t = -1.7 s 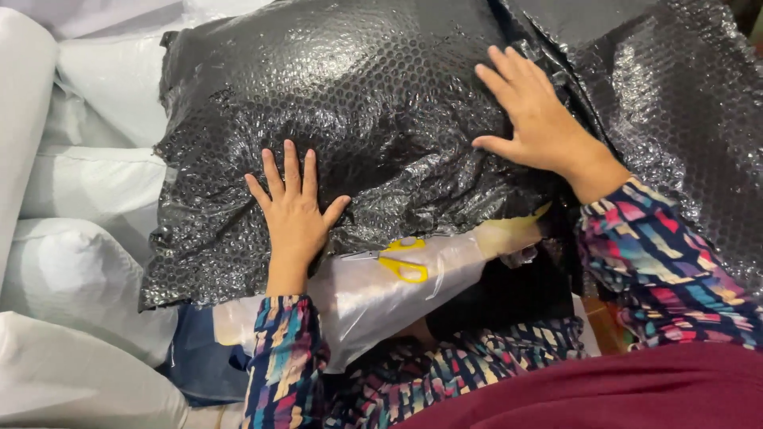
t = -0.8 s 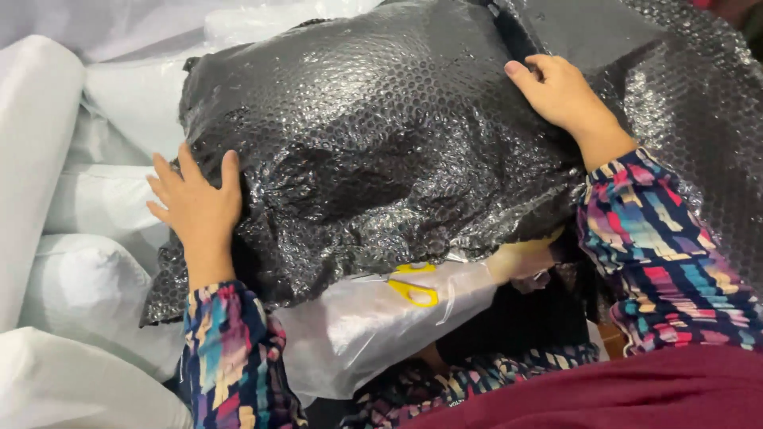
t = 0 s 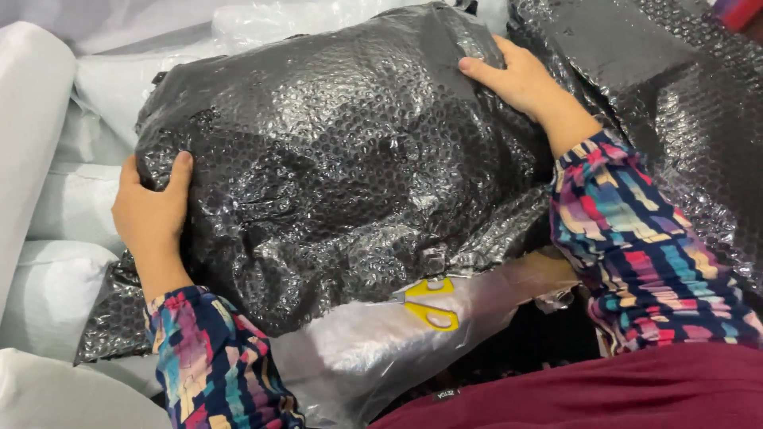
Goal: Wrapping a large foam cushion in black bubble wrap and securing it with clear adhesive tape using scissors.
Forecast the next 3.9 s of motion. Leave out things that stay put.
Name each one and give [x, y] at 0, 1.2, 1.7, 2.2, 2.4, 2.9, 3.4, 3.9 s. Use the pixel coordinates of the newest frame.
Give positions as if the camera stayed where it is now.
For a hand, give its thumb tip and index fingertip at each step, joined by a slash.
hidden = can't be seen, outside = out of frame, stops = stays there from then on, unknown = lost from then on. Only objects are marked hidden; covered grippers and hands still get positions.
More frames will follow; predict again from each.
cushion wrapped in black bubble wrap: [343, 161] [347, 180] [340, 175] [341, 176] [335, 177] [333, 169] [346, 161] [343, 158]
roll of clear yellowish tape: [553, 260] [546, 256] [572, 236] [602, 241] [648, 219] [572, 198] [582, 213] [582, 213]
left hand: [185, 155]/[140, 155] [436, 233]/[429, 176] [506, 207]/[520, 201] [504, 235]/[523, 224] [474, 227]/[520, 220] [493, 250]/[537, 236] [376, 247]/[351, 203] [342, 225]/[314, 181]
right hand: [464, 63]/[479, 38] [543, 271]/[559, 247] [560, 266]/[566, 250] [584, 272]/[590, 257] [616, 260]/[625, 245] [541, 236]/[532, 208] [428, 272]/[414, 219] [403, 252]/[378, 219]

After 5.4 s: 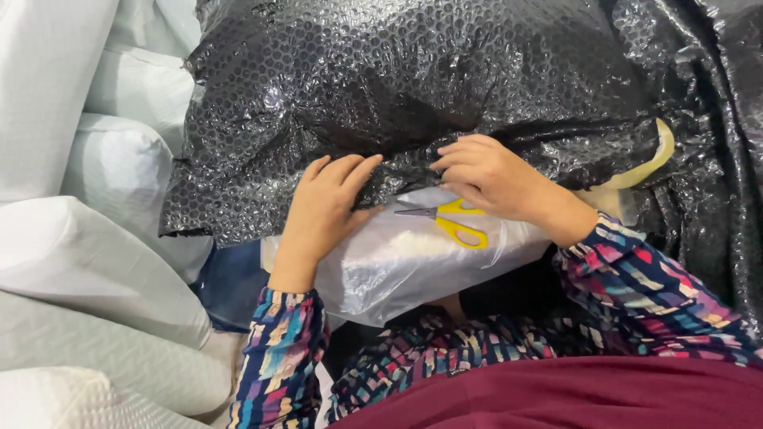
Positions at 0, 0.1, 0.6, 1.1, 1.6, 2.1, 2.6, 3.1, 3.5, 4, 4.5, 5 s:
cushion wrapped in black bubble wrap: [411, 72] [411, 71] [417, 69] [422, 84] [422, 87] [419, 91] [417, 101] stops
left hand: [377, 209]/[379, 159] [355, 191]/[361, 164] [343, 183]/[355, 176] [338, 197]/[336, 192] [339, 183]/[339, 178] [320, 171]/[320, 166] [352, 242]/[356, 228] [354, 231]/[354, 229] [356, 231]/[357, 228] [356, 239]/[351, 226] [211, 203]/[232, 185] [231, 203]/[206, 205]
right hand: [439, 186]/[447, 184] [437, 203]/[447, 198] [391, 225]/[378, 211] [398, 218]/[380, 215] [386, 231]/[374, 216] [388, 245]/[375, 244] [372, 233]/[366, 222] [377, 233]/[377, 239] [376, 243]/[376, 245] [375, 243]/[374, 246] [380, 250]/[380, 252] [378, 273]/[373, 260]

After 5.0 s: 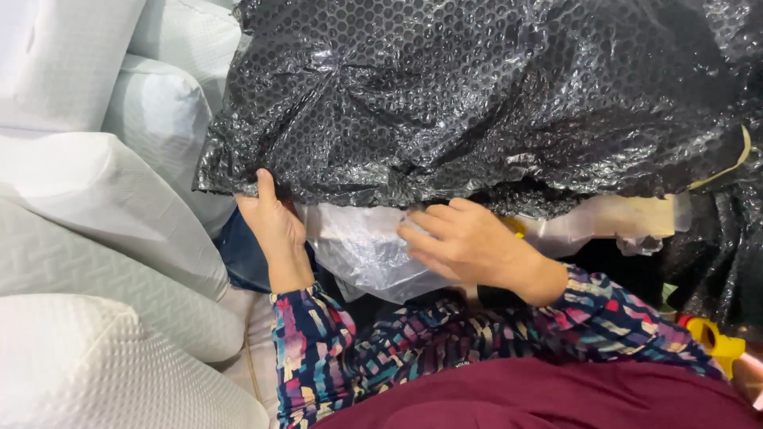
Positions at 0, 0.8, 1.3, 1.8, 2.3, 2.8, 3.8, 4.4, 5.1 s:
cushion wrapped in black bubble wrap: [471, 72] [473, 68] [464, 56] [461, 61] [453, 64] [458, 65] [456, 64] [468, 49] [464, 48]
left hand: [265, 161]/[239, 161] [393, 154]/[388, 107] [387, 154]/[380, 109] [477, 167]/[478, 140] [472, 173]/[466, 141] [472, 174]/[466, 142] [472, 176]/[465, 141] [465, 171]/[460, 137] [386, 150]/[384, 130]
right hand: [409, 248]/[405, 234] [407, 192]/[397, 139] [505, 168]/[512, 132] [512, 175]/[518, 143] [601, 170]/[604, 154] [696, 167]/[707, 153] [557, 163]/[564, 143] [513, 151]/[514, 149] [473, 151]/[464, 136]

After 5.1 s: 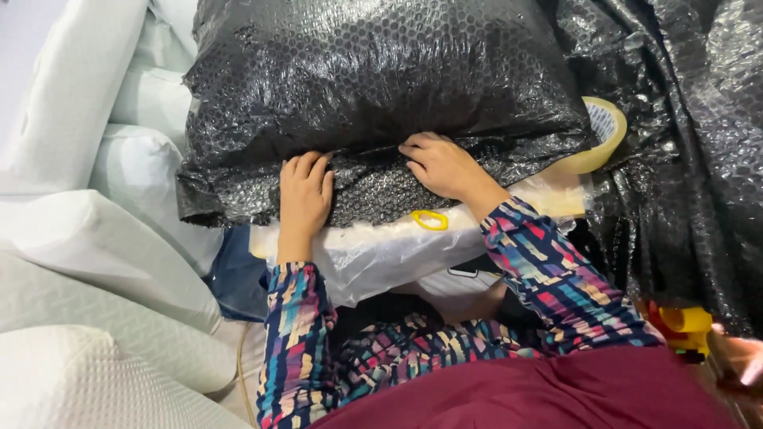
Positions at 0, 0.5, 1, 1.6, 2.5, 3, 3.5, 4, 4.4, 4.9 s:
cushion wrapped in black bubble wrap: [381, 81] [380, 83] [382, 86] [373, 98] [359, 59] stops
left hand: [333, 173]/[330, 156] [336, 174]/[329, 160] [340, 187]/[330, 166] [364, 238]/[353, 185] [327, 153]/[329, 160] [323, 163]/[327, 150] [318, 163]/[316, 124] [304, 127]/[302, 129] [309, 102]/[308, 109] [312, 96]/[310, 104]
right hand: [407, 163]/[401, 152] [408, 164]/[400, 154] [382, 173]/[380, 165] [378, 174]/[377, 164] [417, 134]/[418, 129] [414, 107]/[415, 110] [412, 97]/[417, 104] [411, 94]/[416, 99] [403, 96]/[415, 98] [392, 86]/[392, 71]

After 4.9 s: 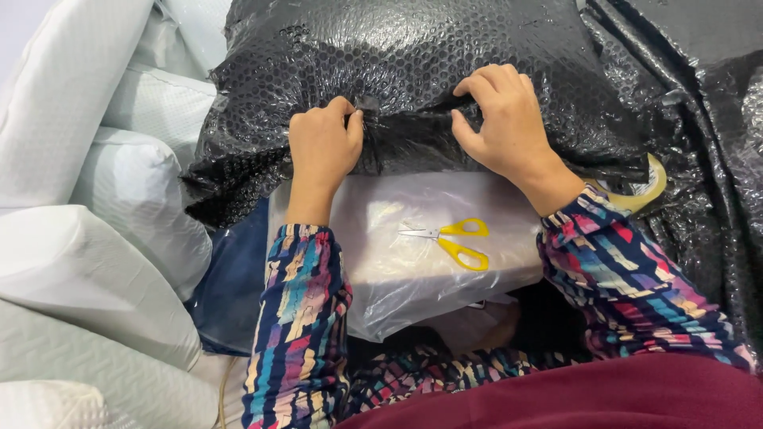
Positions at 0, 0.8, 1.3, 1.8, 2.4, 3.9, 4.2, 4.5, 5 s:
cushion wrapped in black bubble wrap: [415, 77] [407, 79] [404, 81] [403, 78] [404, 78] [429, 70] [419, 76] [428, 75] [444, 71]
left hand: [356, 111]/[350, 119] [358, 111]/[350, 119] [359, 110]/[338, 105] [357, 101]/[337, 103] [357, 96]/[338, 101] [372, 105]/[368, 103] [493, 155]/[501, 112] [493, 155]/[497, 109] [492, 153]/[497, 105]
right hand: [454, 112]/[458, 96] [365, 94]/[378, 97] [366, 93]/[379, 95] [368, 93]/[380, 80] [386, 88]/[382, 79] [501, 101]/[518, 102] [515, 104]/[520, 105] [558, 123]/[561, 131] [591, 133]/[591, 113]

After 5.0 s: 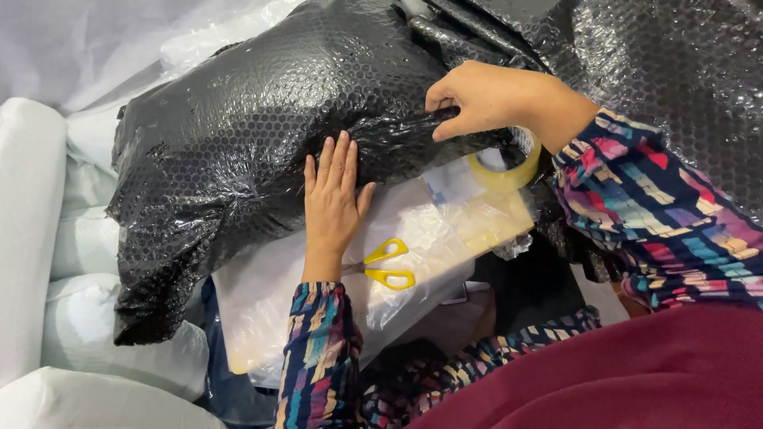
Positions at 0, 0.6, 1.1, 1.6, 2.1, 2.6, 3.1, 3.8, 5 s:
cushion wrapped in black bubble wrap: [286, 137] [301, 131] [301, 134] [296, 136] [288, 133] [288, 139] stops
left hand: [373, 181]/[354, 141] [374, 181]/[353, 140] [372, 181]/[354, 142] [374, 183]/[358, 149] [470, 160]/[464, 118] [479, 158]/[470, 117] stops
right hand: [437, 137]/[437, 116] [480, 98]/[477, 92] [471, 92]/[476, 97] [467, 106]/[468, 98] [470, 100]/[468, 98] [469, 88]/[470, 82] [447, 121]/[451, 117] [472, 89]/[466, 91] [459, 99]/[461, 101]

